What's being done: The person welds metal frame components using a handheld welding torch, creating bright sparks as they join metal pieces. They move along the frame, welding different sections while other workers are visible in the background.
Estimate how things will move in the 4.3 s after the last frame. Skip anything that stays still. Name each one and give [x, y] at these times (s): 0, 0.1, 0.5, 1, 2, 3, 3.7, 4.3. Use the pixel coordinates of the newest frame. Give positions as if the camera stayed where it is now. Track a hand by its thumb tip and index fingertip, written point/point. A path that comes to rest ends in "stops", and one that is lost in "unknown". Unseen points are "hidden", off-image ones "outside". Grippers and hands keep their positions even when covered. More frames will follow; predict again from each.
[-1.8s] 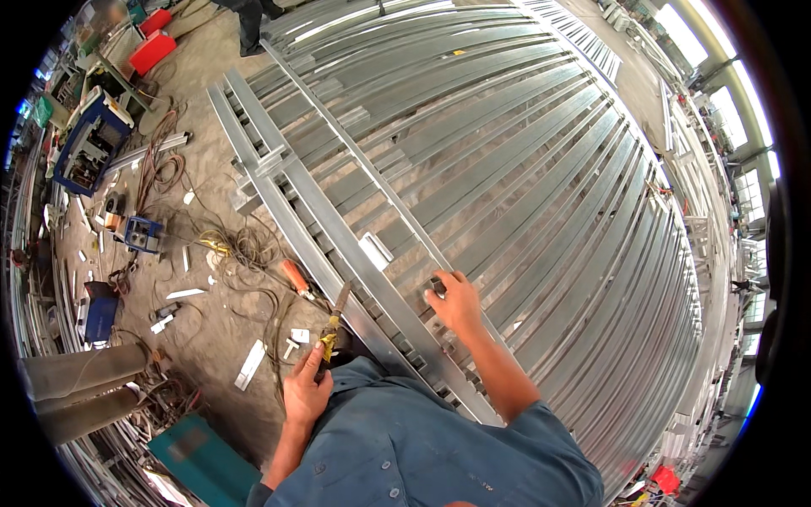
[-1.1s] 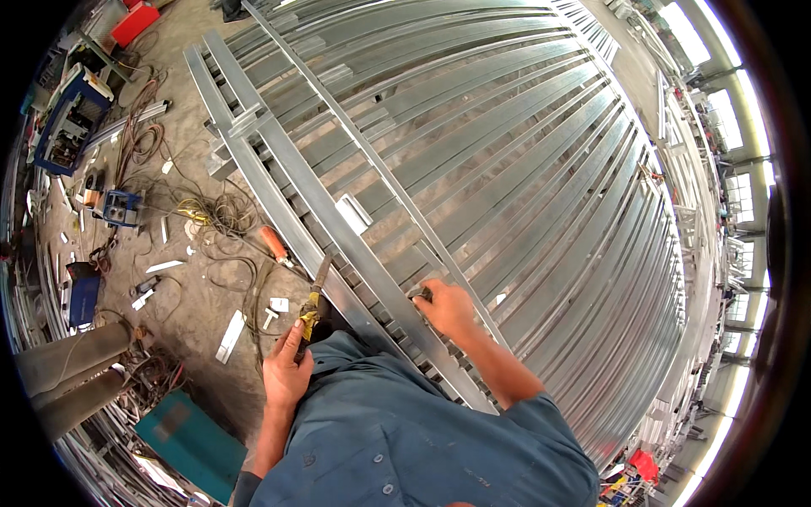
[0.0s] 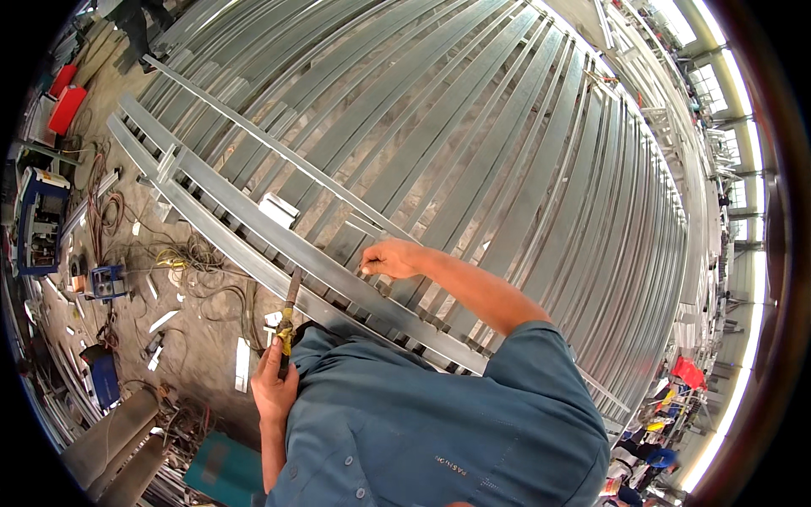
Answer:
welding torch with yellow tape: [285, 328] [286, 328] [297, 329] [307, 331] [319, 334] [338, 333] [343, 328] [333, 331]
short metal tube piece: [366, 269] [365, 269] [365, 267] [365, 270] [381, 267] [380, 268] [384, 269] [374, 268]
left hand: [289, 365]/[276, 335] [291, 367]/[277, 337] [296, 367]/[286, 335] [303, 370]/[298, 339] [312, 369]/[314, 338] [320, 366]/[331, 336] [325, 366]/[335, 339] [326, 358]/[332, 334]

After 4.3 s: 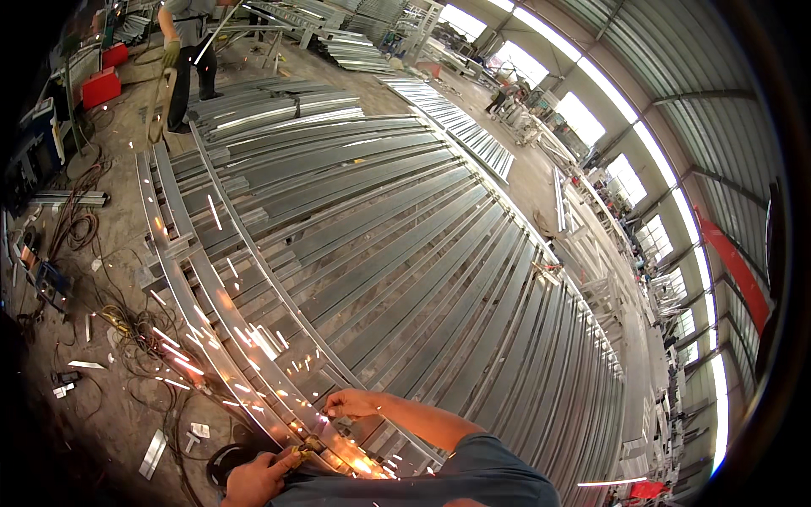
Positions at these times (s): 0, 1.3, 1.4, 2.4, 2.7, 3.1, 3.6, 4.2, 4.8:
welding torch with yellow tape: [295, 452] [306, 456] [306, 456] [307, 455] [306, 454] [307, 452] [295, 450] [176, 373] [189, 383]
left hand: [283, 474]/[295, 455] [282, 485]/[301, 460] [282, 484]/[302, 461] [283, 485]/[303, 459] [284, 487]/[300, 458] [283, 484]/[303, 457] [273, 476]/[286, 450] [178, 406]/[167, 366] [197, 401]/[184, 376]
right hand: [328, 412]/[327, 415] [334, 414]/[335, 415] [333, 414]/[334, 415] [333, 414]/[335, 415] [333, 415]/[335, 415] [334, 411]/[335, 414] [338, 411]/[333, 409] [387, 398]/[383, 395] [368, 386]/[365, 382]

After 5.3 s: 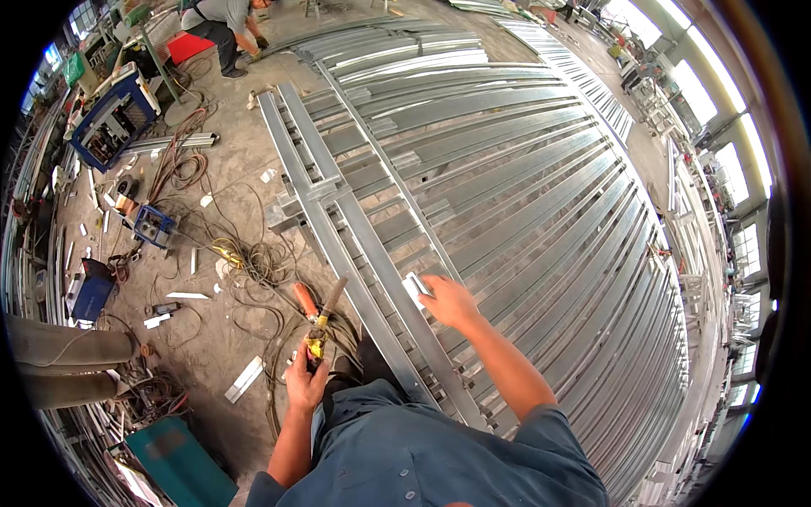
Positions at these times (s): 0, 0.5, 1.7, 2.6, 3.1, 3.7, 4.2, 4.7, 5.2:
welding torch with yellow tape: [316, 341] [331, 369] [344, 383] [343, 367] [367, 371] [377, 373] [389, 367] stops
short metal tube piece: [414, 290] [406, 281] [437, 332] [435, 330] [435, 328] [435, 329] stops
left hand: [323, 363]/[307, 339] [333, 393]/[316, 368] [345, 402]/[331, 376] [338, 400]/[337, 369] [355, 406]/[362, 372] [363, 406]/[371, 374] [377, 402]/[383, 370] stops
right hand: [420, 298]/[426, 281] [407, 290]/[413, 280] [442, 334]/[434, 325] [431, 325]/[429, 329] [431, 326]/[428, 329] [431, 327]/[425, 328] [433, 326]/[430, 325] [438, 325]/[434, 324] [440, 324]/[435, 326]

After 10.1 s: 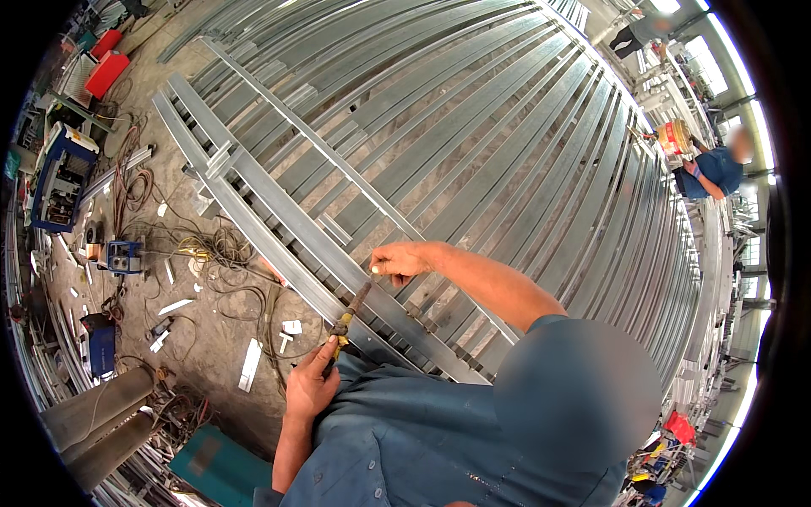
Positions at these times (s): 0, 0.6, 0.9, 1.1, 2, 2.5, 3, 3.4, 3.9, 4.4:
welding torch with yellow tape: [340, 331] [341, 329] [342, 329] [342, 329] [345, 327] [351, 326] [348, 328] [353, 327] stops
left hand: [336, 370]/[334, 336] [337, 368]/[337, 335] [336, 369]/[336, 334] [337, 368]/[337, 335] [340, 365]/[341, 332] [340, 368]/[347, 334] [338, 370]/[344, 336] [340, 368]/[348, 336] stops

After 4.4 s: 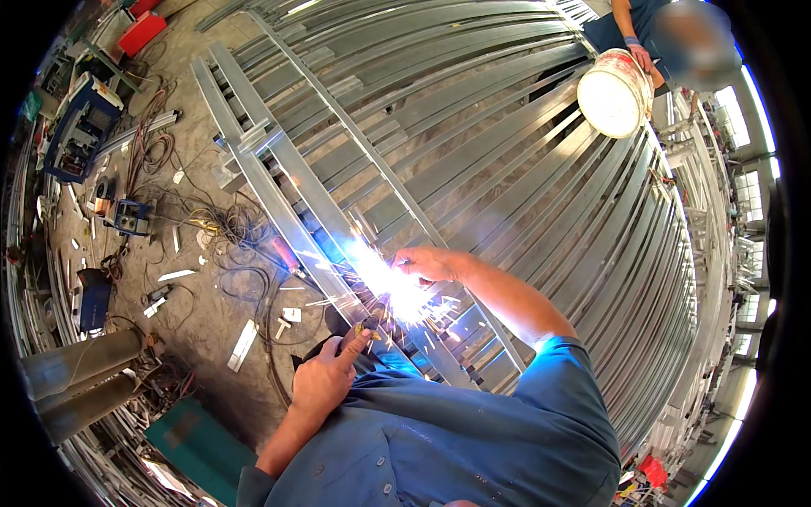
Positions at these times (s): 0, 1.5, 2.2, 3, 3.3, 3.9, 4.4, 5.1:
welding torch with yellow tape: [371, 326] [327, 315] [332, 313] [333, 314] [332, 312] [336, 313] [333, 307] [335, 307]
short metal tube piece: hidden [398, 245] [384, 258] [381, 254] [380, 258] [379, 257] [380, 257] [387, 257]
left hand: [348, 366]/[366, 332] [319, 354]/[322, 322] [322, 355]/[327, 321] [322, 353]/[327, 318] [321, 353]/[327, 316] [324, 353]/[331, 315] [324, 350]/[323, 312] [330, 348]/[329, 311]
right hand: [396, 272]/[396, 275] [392, 252]/[397, 238] [386, 260]/[385, 252] [390, 263]/[378, 255] [385, 260]/[374, 255] [383, 260]/[373, 253] [385, 260]/[377, 253] [390, 260]/[382, 255]

